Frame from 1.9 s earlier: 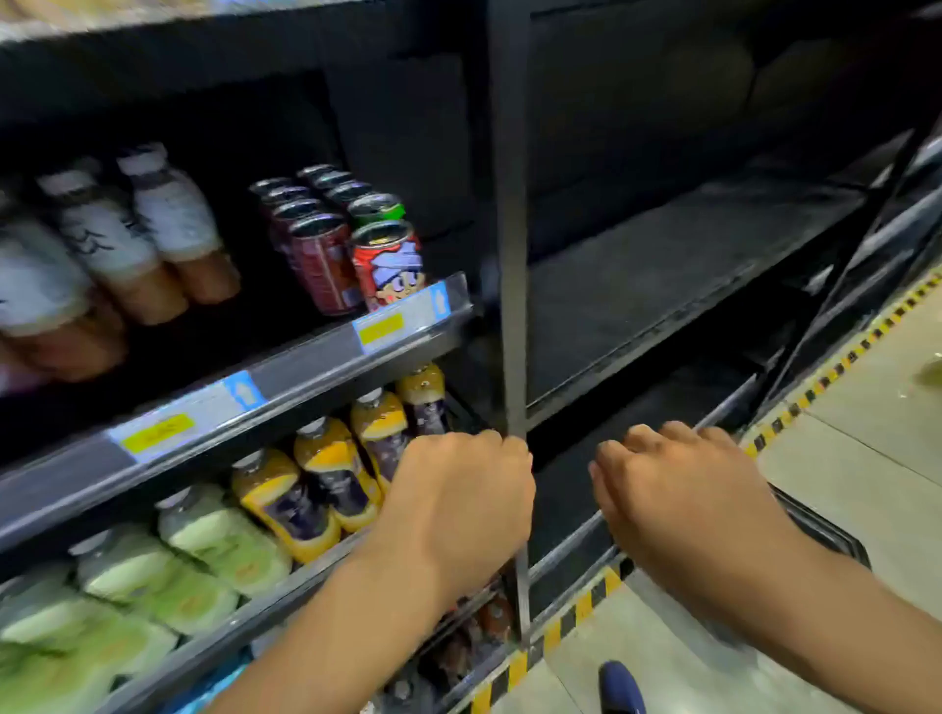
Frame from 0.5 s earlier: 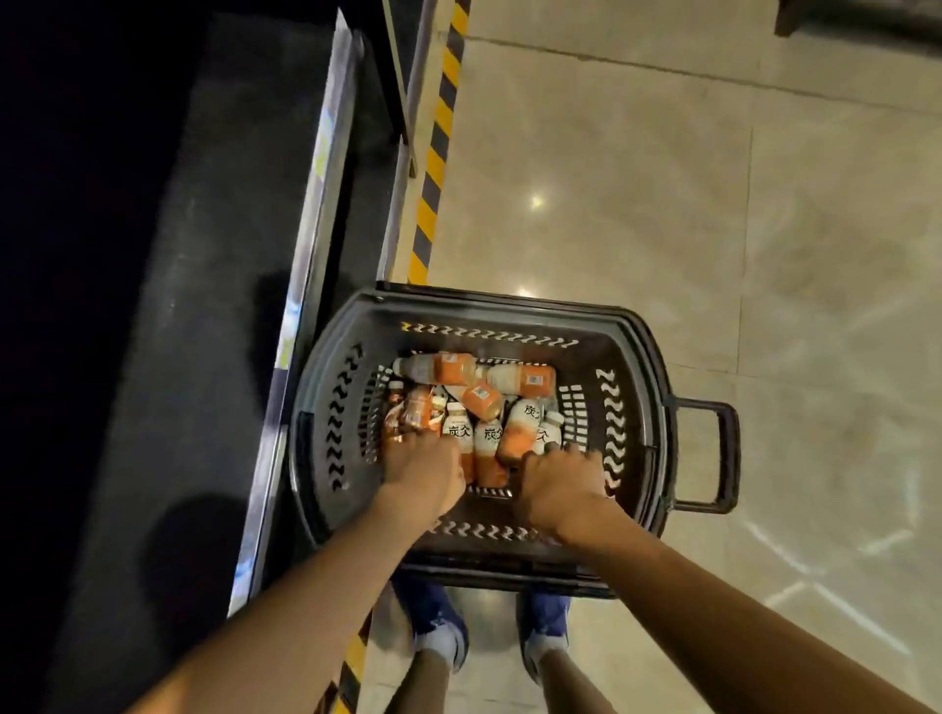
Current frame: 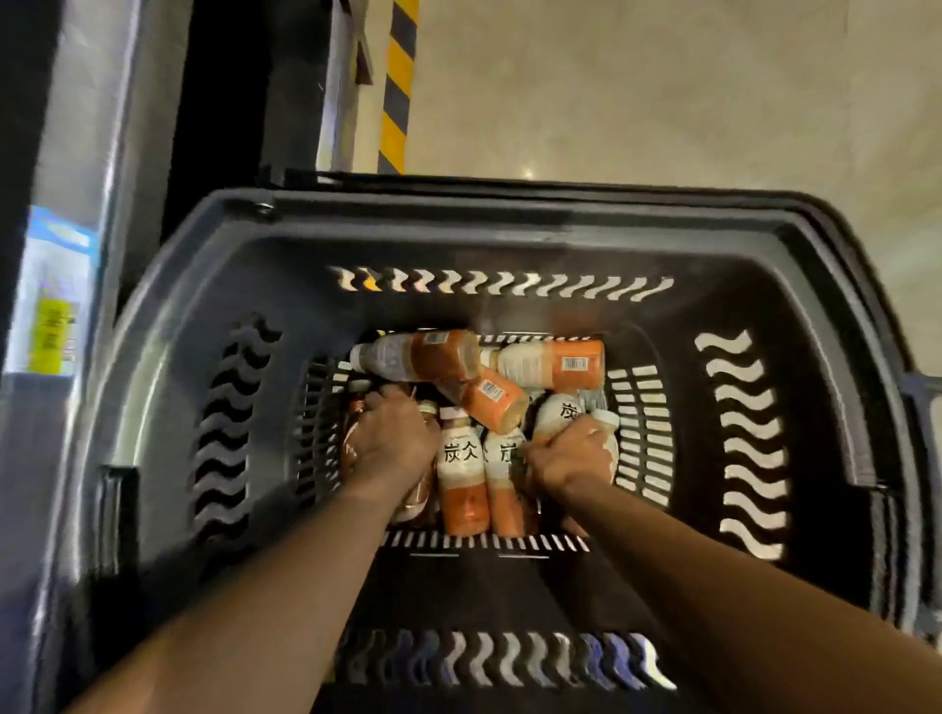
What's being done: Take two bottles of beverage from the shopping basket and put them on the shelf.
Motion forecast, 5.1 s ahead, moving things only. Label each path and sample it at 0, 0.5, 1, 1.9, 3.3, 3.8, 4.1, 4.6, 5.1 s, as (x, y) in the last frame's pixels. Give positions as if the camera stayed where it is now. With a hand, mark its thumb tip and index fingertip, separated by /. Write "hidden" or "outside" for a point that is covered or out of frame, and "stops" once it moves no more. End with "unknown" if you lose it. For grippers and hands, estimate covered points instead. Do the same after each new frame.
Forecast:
brown Nescafe coffee bottle: (391, 434) (422, 442) hidden hidden hidden hidden hidden hidden hidden
white and orange coffee bottle: (556, 427) (549, 483) hidden hidden hidden hidden hidden hidden hidden
left hand: (441, 416)/(394, 397) (457, 461)/(420, 447) unknown
right hand: (519, 441)/(580, 424) (513, 476)/(555, 460) unknown

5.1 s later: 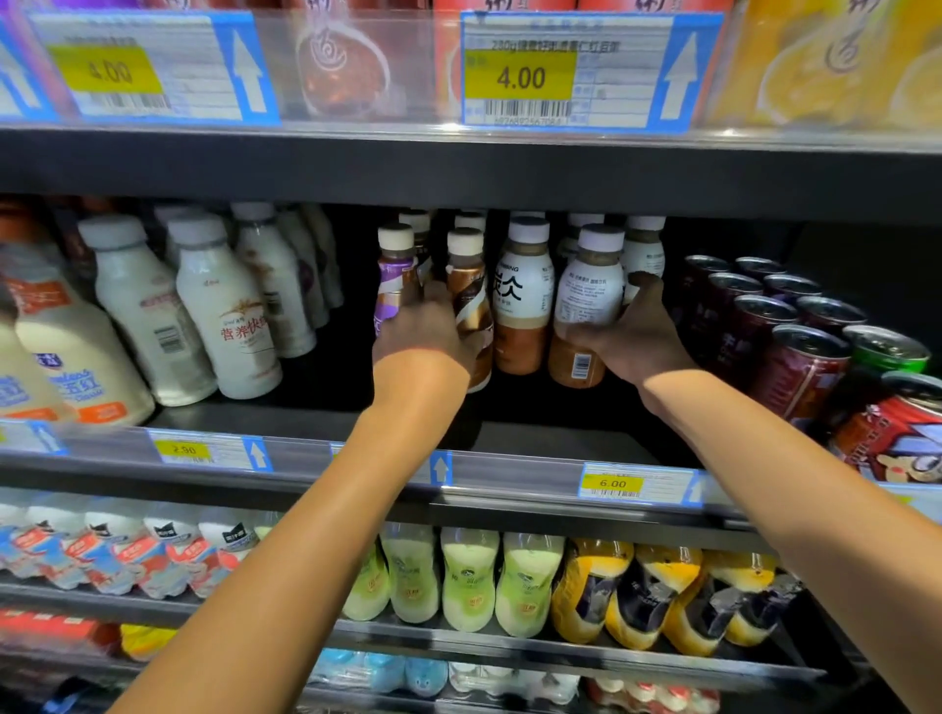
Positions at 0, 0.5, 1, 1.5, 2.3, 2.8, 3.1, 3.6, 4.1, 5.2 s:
brown Nescafe coffee bottle: (468, 309) (456, 306) (453, 293) (527, 312) stops
left hand: (486, 330)/(440, 303) (476, 328)/(437, 302) (491, 303)/(443, 290) (816, 540)/(740, 549) outside outside outside outside outside outside
right hand: (549, 325)/(610, 282) (556, 315)/(610, 288) (588, 315)/(626, 298) (851, 547)/(884, 573) outside outside outside outside outside outside

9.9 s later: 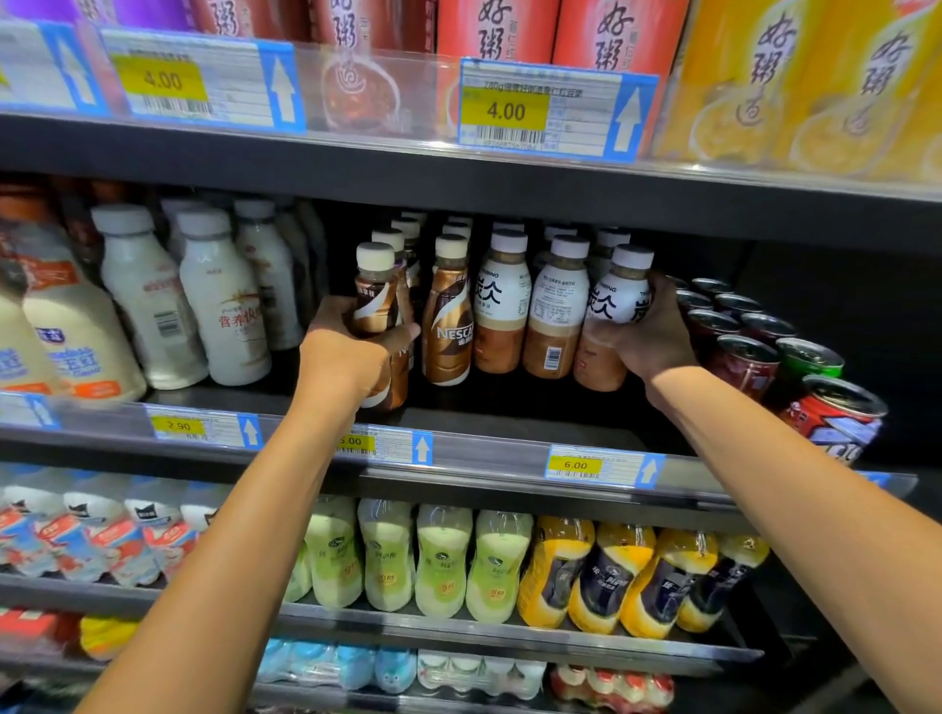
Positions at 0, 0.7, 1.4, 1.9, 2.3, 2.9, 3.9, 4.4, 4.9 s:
left hand: (416, 324)/(377, 305) (414, 326)/(376, 306) (387, 319)/(360, 329) (855, 608)/(804, 600) outside outside outside outside outside
right hand: (582, 325)/(632, 279) (587, 317)/(637, 293) (613, 359)/(625, 363) outside outside outside outside outside outside

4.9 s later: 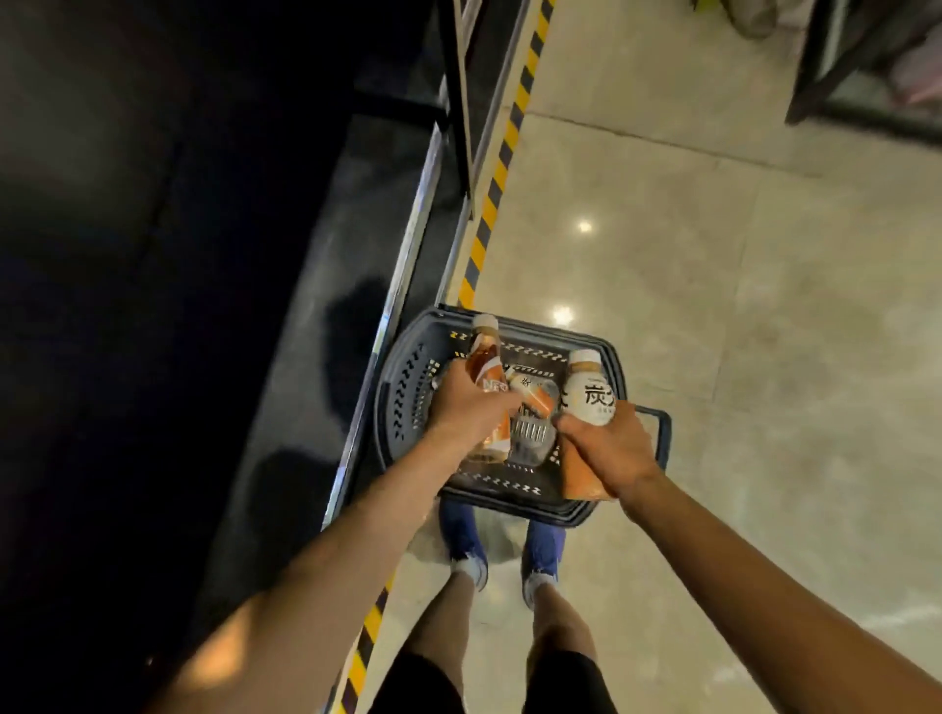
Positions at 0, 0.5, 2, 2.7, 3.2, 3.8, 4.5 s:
brown Nescafe coffee bottle: (487, 389) (452, 621) hidden hidden hidden hidden hidden
white and orange coffee bottle: (587, 424) (820, 494) hidden hidden hidden hidden hidden
left hand: (519, 397)/(490, 370) (633, 607)/(464, 499) unknown
right hand: (552, 414)/(577, 410) (699, 477)/(718, 390) unknown

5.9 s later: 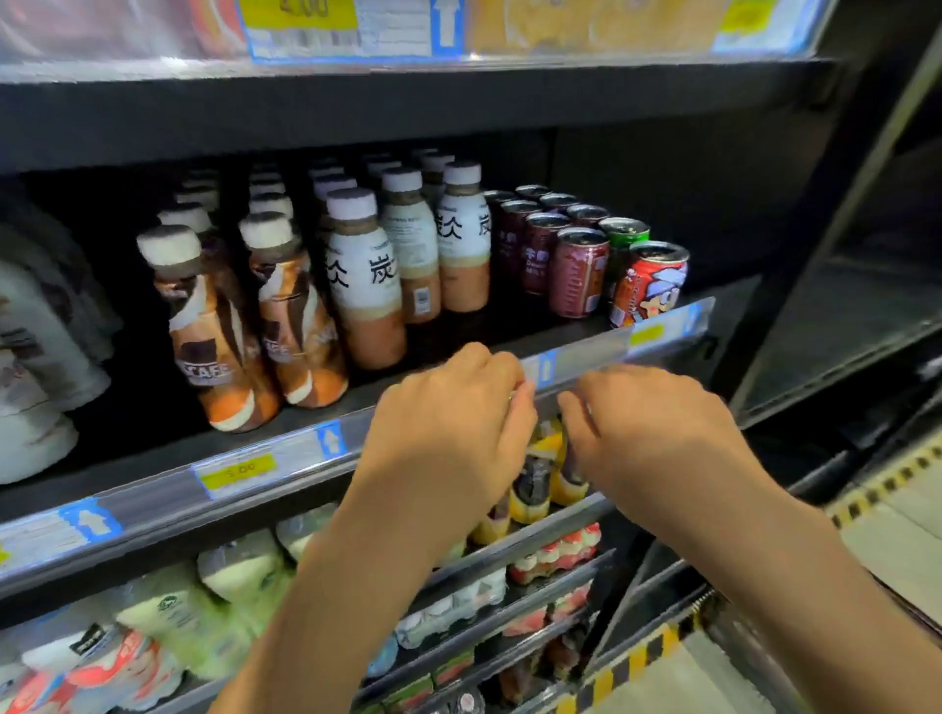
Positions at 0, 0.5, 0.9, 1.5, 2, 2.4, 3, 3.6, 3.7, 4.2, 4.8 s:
white and orange coffee bottle: hidden hidden (770, 644) (770, 644) (766, 646) (776, 635) outside outside outside outside (648, 456)
white and orange coffee bottle: hidden hidden (843, 666) (843, 666) (825, 665) (853, 678) outside outside outside outside (757, 424)
left hand: (533, 383)/(517, 397) (876, 582)/(857, 590) outside/(929, 589) (845, 622)/(835, 622) (780, 668)/(755, 631) (789, 646)/(770, 622) outside/(935, 488) outside outside outside/(923, 376) (737, 406)/(606, 380)
right hand: (559, 392)/(565, 408) outside outside (915, 672)/(906, 667) (819, 674)/(836, 670) (837, 675)/(859, 685) outside outside outside outside (781, 439)/(705, 379)

